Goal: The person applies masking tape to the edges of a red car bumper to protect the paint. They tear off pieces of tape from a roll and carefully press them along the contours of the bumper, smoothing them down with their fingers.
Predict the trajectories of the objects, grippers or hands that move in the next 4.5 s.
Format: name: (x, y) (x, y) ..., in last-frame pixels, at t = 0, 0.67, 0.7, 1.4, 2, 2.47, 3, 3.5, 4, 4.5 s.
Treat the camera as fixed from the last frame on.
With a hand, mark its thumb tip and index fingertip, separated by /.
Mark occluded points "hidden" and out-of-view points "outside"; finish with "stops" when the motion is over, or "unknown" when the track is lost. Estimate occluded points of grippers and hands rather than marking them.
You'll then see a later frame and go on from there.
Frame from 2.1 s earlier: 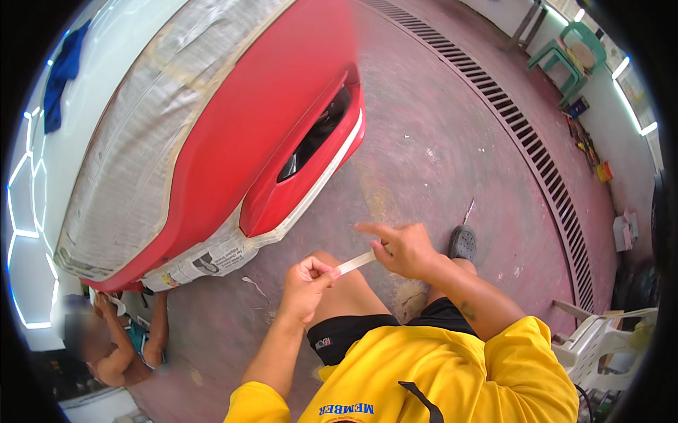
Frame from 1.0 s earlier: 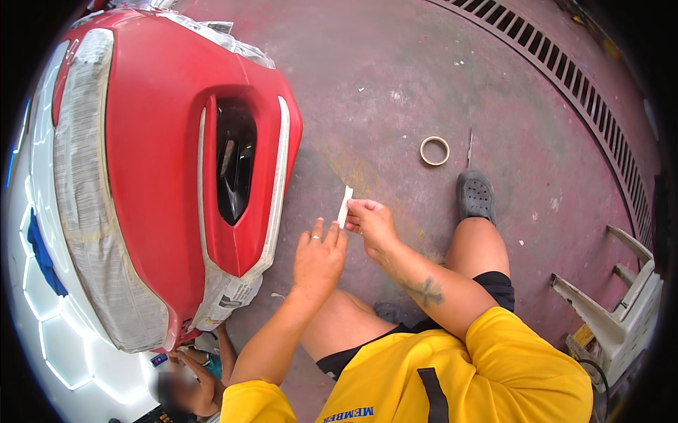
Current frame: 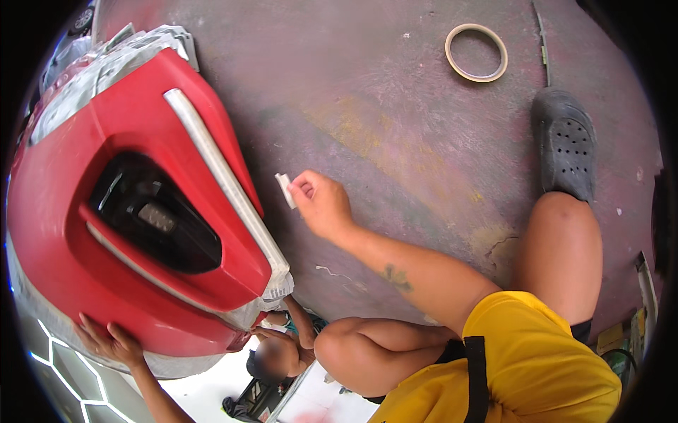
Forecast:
short strip of masking tape: (286, 190) (249, 200) (249, 199) (237, 198) (237, 201) (234, 202) (241, 208) (243, 216) (240, 220) (251, 218)
right hand: (290, 189)/(295, 192) (260, 207)/(266, 205) (259, 206)/(265, 204) (244, 203)/(254, 204) (245, 207)/(248, 203) (243, 204)/(238, 198) (248, 218)/(244, 202) (256, 225)/(260, 220) (261, 232)/(259, 229) (259, 230)/(259, 226)

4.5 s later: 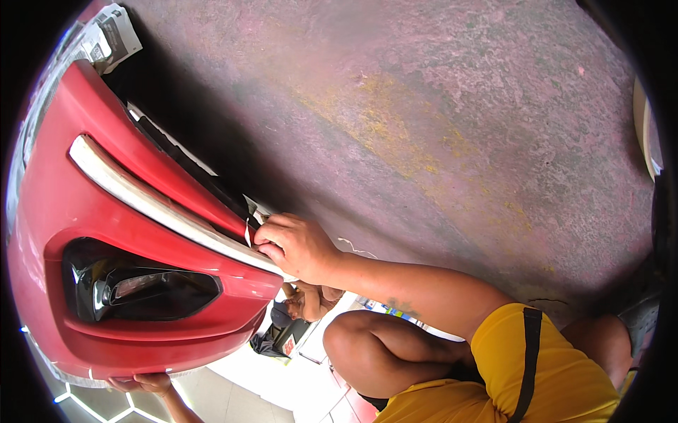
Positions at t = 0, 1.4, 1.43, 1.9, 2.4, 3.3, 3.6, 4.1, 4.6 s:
short strip of masking tape: (249, 233) (229, 235) (229, 235) (227, 233) (223, 231) (223, 235) (238, 239) stops
right hand: (261, 247)/(260, 242) (243, 233)/(248, 229) (243, 231)/(248, 228) (241, 234)/(247, 234) (236, 232)/(242, 232) (235, 235)/(222, 230) (256, 238)/(253, 225) (253, 244)/(254, 241) (262, 250)/(248, 242)

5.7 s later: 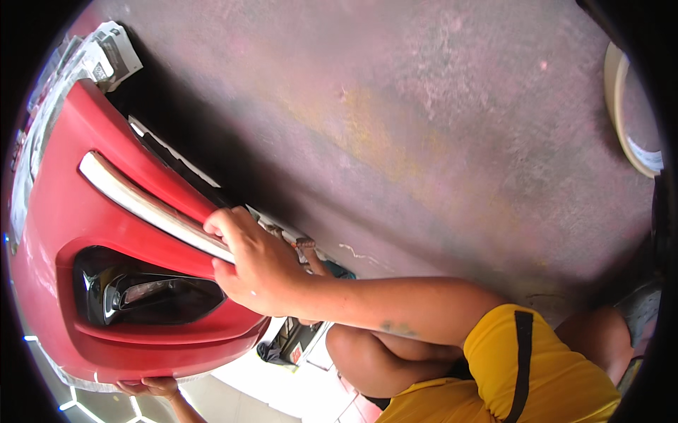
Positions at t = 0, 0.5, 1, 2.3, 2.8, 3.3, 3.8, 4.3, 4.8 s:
slim metal utility knife: hidden hidden hidden (246, 247) (267, 254) (274, 251) (282, 251) (254, 250) (254, 253)
right hand: (219, 261)/(212, 226) (265, 218)/(258, 199) unknown

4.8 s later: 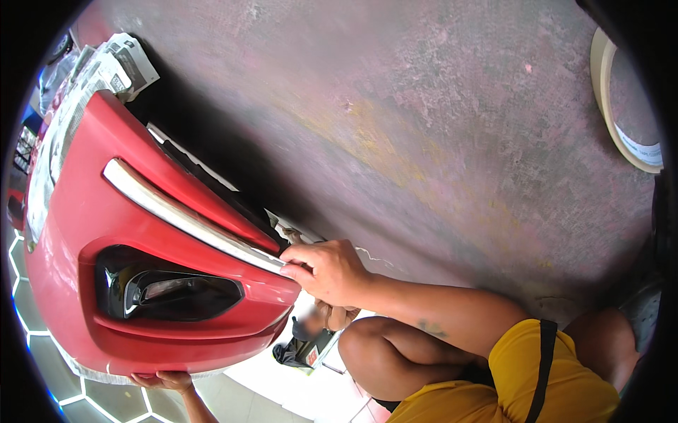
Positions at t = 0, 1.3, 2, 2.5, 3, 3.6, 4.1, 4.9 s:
slim metal utility knife: (271, 257) (234, 229) (235, 226) (227, 230) (222, 220) (228, 230) (232, 234) (329, 196)
right hand: (281, 269)/(285, 258) (249, 244)/(257, 233) (247, 240)/(254, 233) (242, 246)/(248, 238) (238, 237)/(245, 231) (246, 246)/(249, 240) (250, 248)/(257, 243) (326, 207)/(329, 179)

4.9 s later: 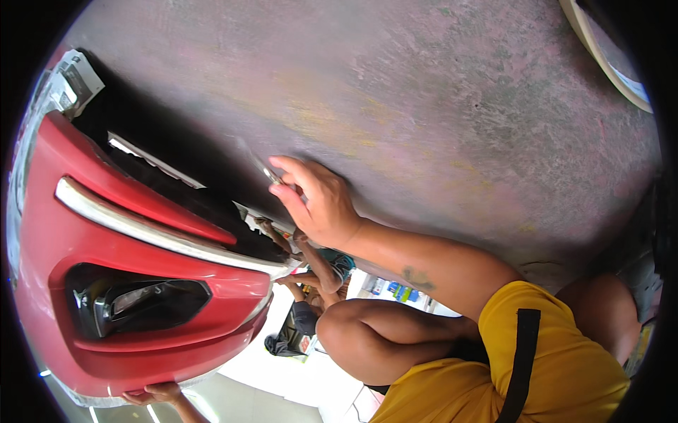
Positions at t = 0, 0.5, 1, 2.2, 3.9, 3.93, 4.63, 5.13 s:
roll of masking tape: hidden hidden (565, 4) (293, 363) (330, 269) (328, 270) (302, 256) (306, 254)
slim metal utility knife: (274, 178) (255, 196) hidden hidden hidden hidden hidden hidden
long strip of masking tape: hidden hidden hidden hidden (263, 232) (267, 232) (243, 234) (253, 250)
left hand: (144, 388)/(121, 391) (145, 381)/(124, 384) (139, 365)/(121, 373) (312, 357)/(286, 350) (191, 234)/(189, 228) (197, 233)/(194, 228) (191, 231)/(192, 231) (225, 238)/(221, 240)

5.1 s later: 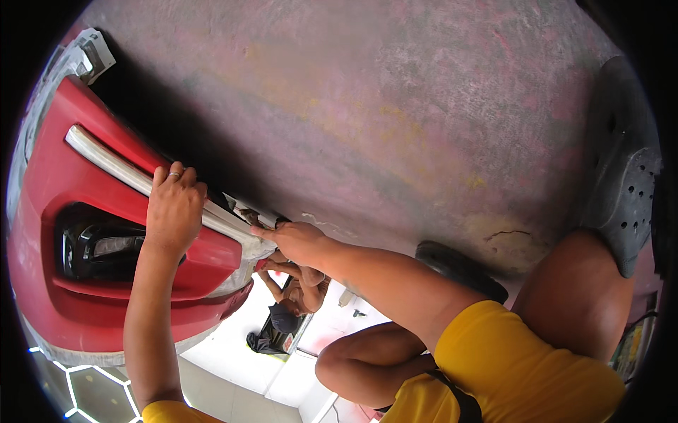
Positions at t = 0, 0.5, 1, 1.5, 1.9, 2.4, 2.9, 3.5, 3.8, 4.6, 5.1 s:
roll of masking tape: (278, 227) (277, 224) (280, 224) (280, 224) (279, 224) (271, 222) (274, 232) (284, 251) (304, 207) (214, 191) (244, 180)
long strip of masking tape: (226, 216) (228, 215) (219, 216) (220, 215) (222, 220) (232, 220) (223, 218) (225, 219) (211, 212) hidden hidden
left hand: (200, 196)/(196, 198) (201, 196)/(199, 200) (184, 178)/(183, 170) (231, 234)/(226, 216) (213, 231)/(214, 209) (243, 243)/(243, 225) (262, 252)/(257, 224) (260, 254)/(259, 223) (238, 247)/(243, 220) (181, 202)/(182, 204) (183, 198)/(183, 200)
right hand: (275, 242)/(257, 228) (281, 239)/(254, 227) (277, 256)/(252, 229) (283, 260)/(253, 227) (279, 248)/(252, 229) (276, 239)/(254, 231) (282, 238)/(270, 234) (283, 268)/(280, 260) (287, 227)/(285, 211) (216, 197)/(217, 185) (233, 200)/(230, 177)

